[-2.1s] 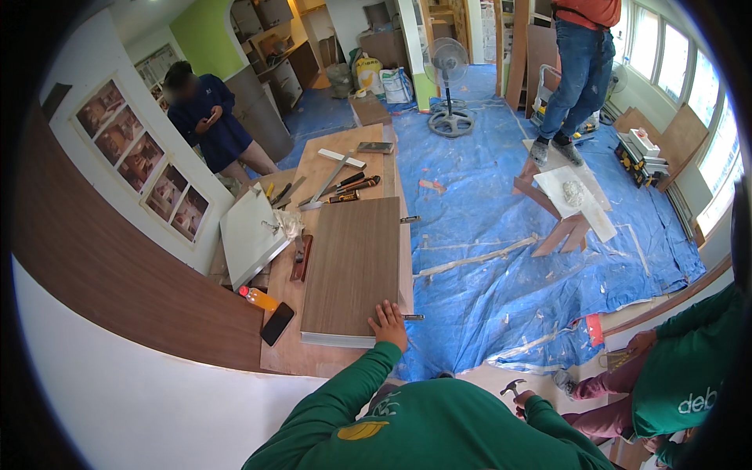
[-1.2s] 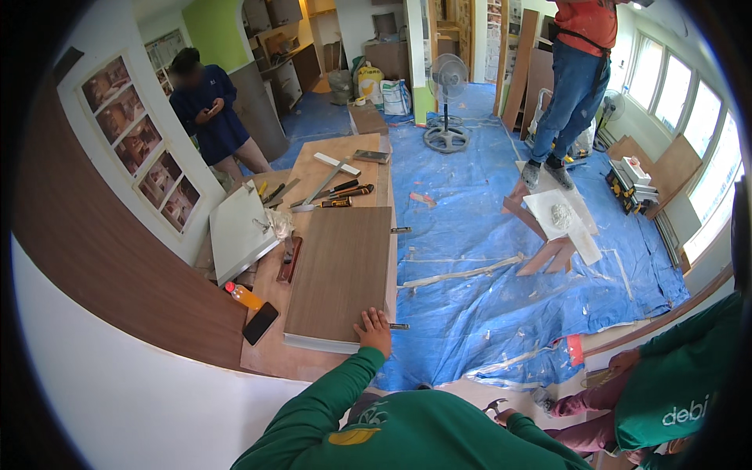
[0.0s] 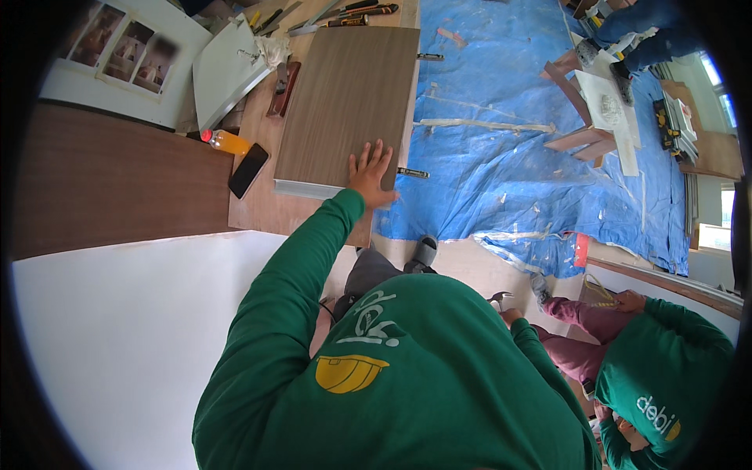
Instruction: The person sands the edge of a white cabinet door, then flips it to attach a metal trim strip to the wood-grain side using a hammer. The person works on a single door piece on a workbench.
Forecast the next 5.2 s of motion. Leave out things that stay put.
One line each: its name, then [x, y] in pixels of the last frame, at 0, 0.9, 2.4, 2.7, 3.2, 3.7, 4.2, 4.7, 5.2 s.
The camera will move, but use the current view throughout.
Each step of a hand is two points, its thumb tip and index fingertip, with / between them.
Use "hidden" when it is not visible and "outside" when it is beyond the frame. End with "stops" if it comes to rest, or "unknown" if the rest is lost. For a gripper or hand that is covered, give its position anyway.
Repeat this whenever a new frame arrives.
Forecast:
claw hammer with teal grip: [503, 305] [438, 237] [407, 237] [410, 237] [410, 239] [422, 260] [431, 268] [420, 237] [413, 236]
left hand: [394, 197]/[390, 148] [391, 187]/[406, 173] [391, 184]/[402, 176] [391, 183]/[402, 176] [391, 184]/[401, 175] [379, 203]/[394, 197] [380, 200]/[402, 184] unknown
right hand: [493, 313]/[498, 322] [437, 227]/[431, 230] [406, 227]/[402, 226] [408, 227]/[402, 226] [411, 228]/[407, 226] [423, 248]/[417, 250] [434, 254]/[426, 255] [423, 226]/[415, 225] [413, 223]/[406, 224]

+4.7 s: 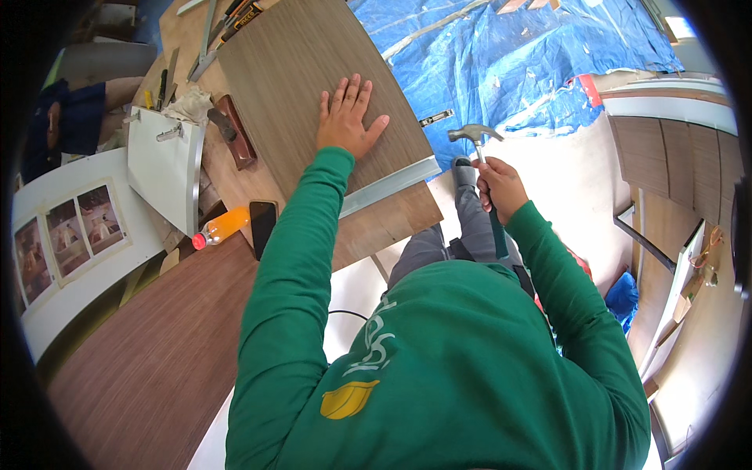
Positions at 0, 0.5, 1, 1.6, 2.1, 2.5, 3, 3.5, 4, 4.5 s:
claw hammer with teal grip: [485, 176] [478, 179] [478, 158] [469, 137] [462, 131] [455, 128] [497, 148] [531, 207] [520, 165] [507, 122]
right hand: [482, 164]/[471, 167] [470, 166]/[462, 172] [469, 145]/[465, 153] [461, 122]/[459, 132] [448, 125]/[448, 135] [445, 119]/[444, 127] [492, 131]/[488, 134] [529, 195]/[525, 198] [520, 172]/[516, 184] [504, 134]/[510, 142]

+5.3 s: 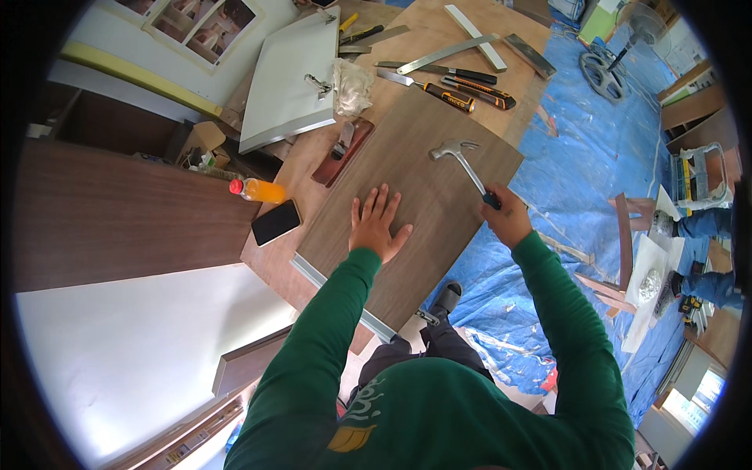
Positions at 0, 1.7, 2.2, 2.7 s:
claw hammer with teal grip: [470, 173] hidden hidden [420, 97]
long metal file with black handle: [442, 70] hidden [568, 92] [559, 221]

